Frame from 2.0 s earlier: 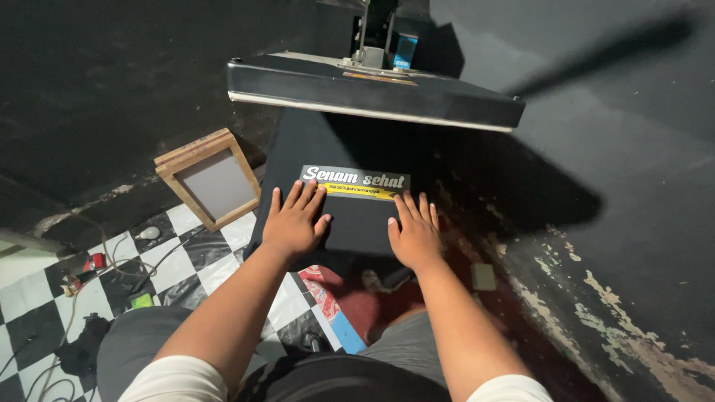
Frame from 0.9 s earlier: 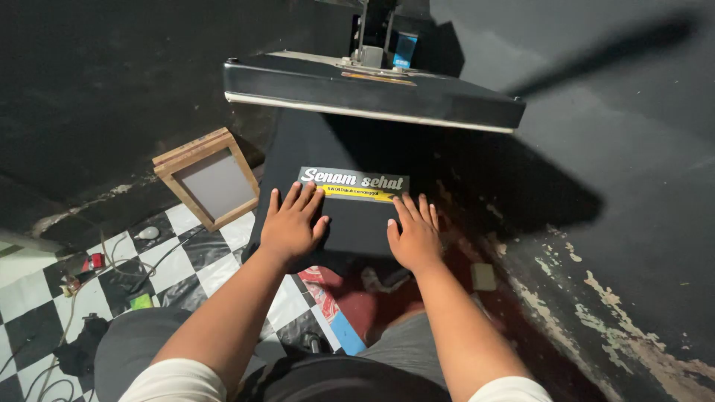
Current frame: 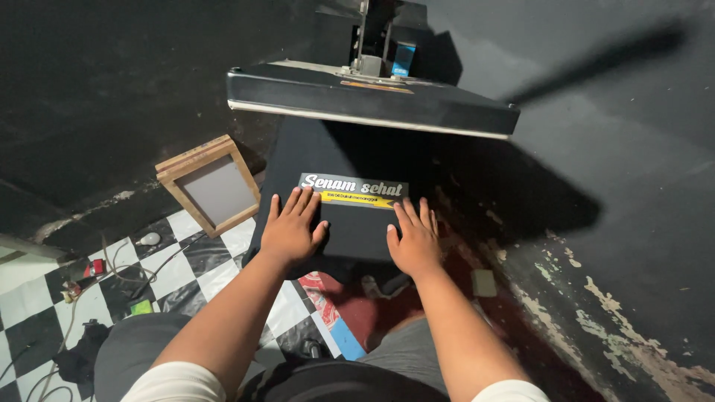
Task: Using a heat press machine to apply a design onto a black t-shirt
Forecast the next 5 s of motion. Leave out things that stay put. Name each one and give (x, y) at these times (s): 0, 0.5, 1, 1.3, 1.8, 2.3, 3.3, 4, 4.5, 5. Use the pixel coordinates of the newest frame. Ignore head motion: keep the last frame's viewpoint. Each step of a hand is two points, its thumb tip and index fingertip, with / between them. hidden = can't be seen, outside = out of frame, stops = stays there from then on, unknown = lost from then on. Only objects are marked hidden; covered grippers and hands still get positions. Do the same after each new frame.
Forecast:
black heat press lid with lever handle: (373, 93) (373, 93) (373, 93) (373, 93) (373, 93) (373, 93) (373, 93) (373, 108) (357, 151) (353, 169)
left hand: (326, 224)/(317, 195) (326, 223)/(311, 193) (326, 223)/(308, 191) (326, 223)/(307, 191) (325, 222)/(313, 190) (317, 234)/(311, 204) (258, 159)/(256, 153) (245, 77)/(228, 101) (242, 177)/(223, 198) (254, 208)/(240, 232)
right hand: (391, 229)/(397, 204) (390, 229)/(399, 204) (390, 229)/(400, 204) (391, 229)/(401, 201) (386, 227)/(393, 199) (389, 247)/(394, 219) (470, 194)/(473, 194) (515, 113)/(514, 134) (472, 200)/(479, 217) (457, 227)/(467, 241)

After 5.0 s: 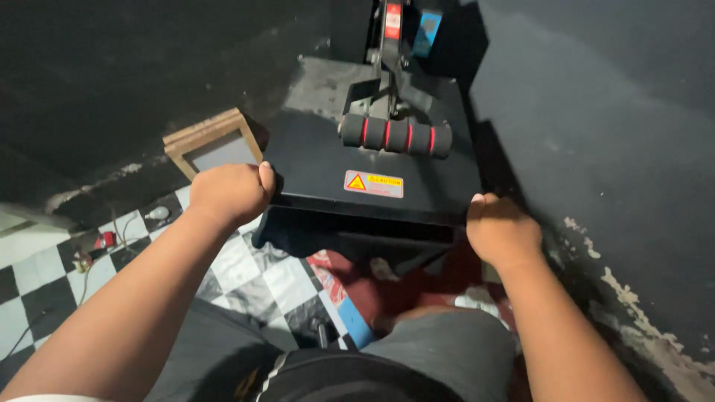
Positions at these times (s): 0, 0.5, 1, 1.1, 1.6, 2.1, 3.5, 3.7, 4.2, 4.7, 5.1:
left hand: (265, 168)/(249, 195) (271, 183)/(261, 201) (271, 182)/(261, 195) (281, 177)/(267, 162) (327, 166)/(312, 141) (333, 168)/(319, 130) (331, 167)/(318, 130) (331, 169)/(321, 140) (329, 163)/(315, 120) (329, 166)/(316, 136) (328, 167)/(308, 124)
right hand: (478, 200)/(486, 217) (458, 211)/(467, 223) (458, 211)/(467, 214) (450, 205)/(463, 185) (402, 180)/(418, 151) (403, 182)/(418, 148) (402, 179)/(421, 144) (400, 179)/(414, 151) (405, 175)/(428, 136) (401, 178)/(414, 150) (401, 179)/(424, 139)

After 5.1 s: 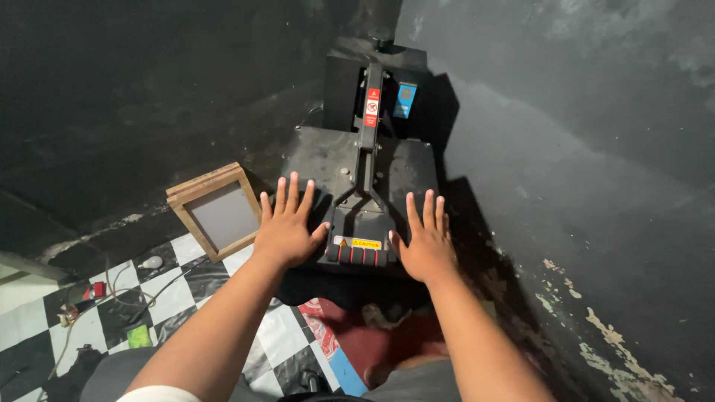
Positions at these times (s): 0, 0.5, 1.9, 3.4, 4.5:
left hand: (328, 223)/(309, 185) (329, 225)/(315, 196) (283, 214)/(266, 208) (297, 213)/(285, 193) (310, 219)/(302, 198)

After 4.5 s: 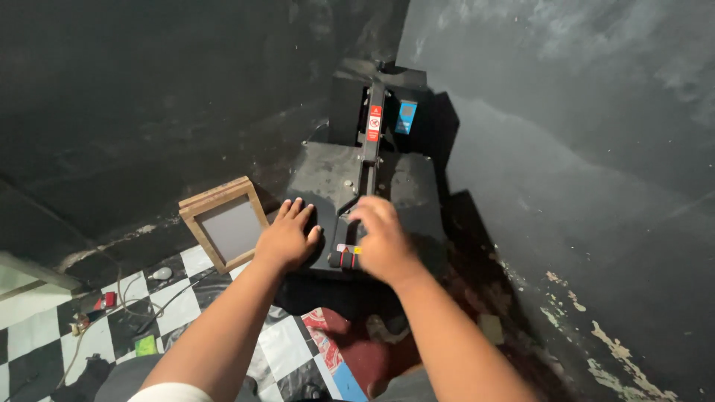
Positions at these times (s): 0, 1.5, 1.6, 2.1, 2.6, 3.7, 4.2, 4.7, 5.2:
left hand: (316, 227)/(309, 207) (333, 240)/(321, 212) (333, 241)/(321, 212) (334, 237)/(335, 209) (378, 274)/(368, 256) (373, 272)/(360, 267) (375, 268)/(359, 265) (378, 270)/(359, 265) (350, 230)/(349, 205)
right hand: (361, 228)/(355, 220) (345, 264)/(351, 261) (341, 260)/(347, 252) (398, 246)/(405, 220) (400, 244)/(405, 221) (408, 255)/(408, 230) (408, 255)/(409, 230) (408, 257)/(408, 231) (413, 259)/(413, 232)

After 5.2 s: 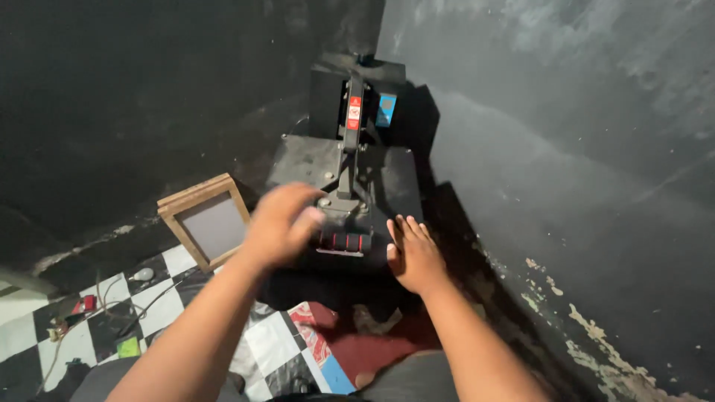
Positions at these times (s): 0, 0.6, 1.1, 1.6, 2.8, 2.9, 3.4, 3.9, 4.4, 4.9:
black heat press lid with lever handle: (342, 198) (336, 197) (333, 196) (333, 196) (345, 139) (346, 140) stops
left hand: (319, 221)/(319, 197) (249, 245)/(266, 223) (244, 248)/(262, 230) (246, 246)/(259, 232) (233, 117)/(252, 126) (230, 118)/(247, 121) (304, 254)/(301, 230) (310, 263)/(304, 238) stops
right hand: (389, 248)/(388, 222) (415, 252)/(405, 253) (416, 261)/(408, 258) (412, 257)/(410, 254) (455, 140)/(448, 150) (461, 142)/(456, 146) (386, 259)/(384, 236) (384, 267)/(379, 245) stops

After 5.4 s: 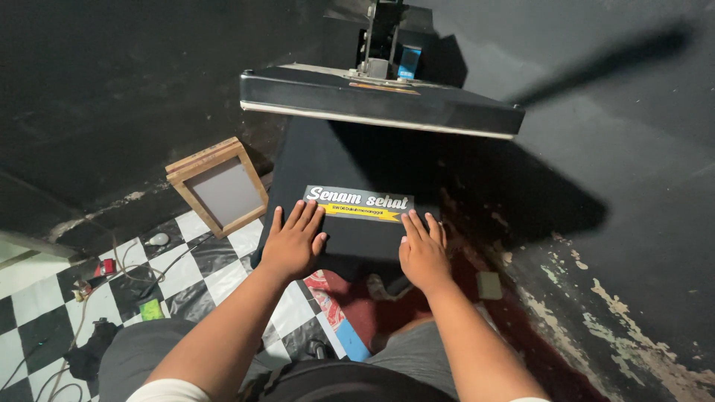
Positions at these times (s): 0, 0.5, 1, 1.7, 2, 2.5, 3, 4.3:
black heat press lid with lever handle: (382, 94) (382, 94) (382, 94) (382, 94) (382, 94) (382, 94) (382, 94) (356, 173)
left hand: (326, 235)/(322, 208) (325, 236)/(319, 208) (325, 236)/(318, 207) (355, 258)/(356, 227) (318, 254)/(316, 222) (307, 224)/(294, 198) (246, 167)/(244, 188) (259, 213)/(241, 236)
right hand: (405, 241)/(404, 216) (405, 241)/(404, 217) (405, 240)/(405, 216) (363, 262)/(362, 231) (399, 267)/(402, 236) (410, 236)/(421, 213) (464, 207)/(466, 207) (450, 229)/(466, 248)

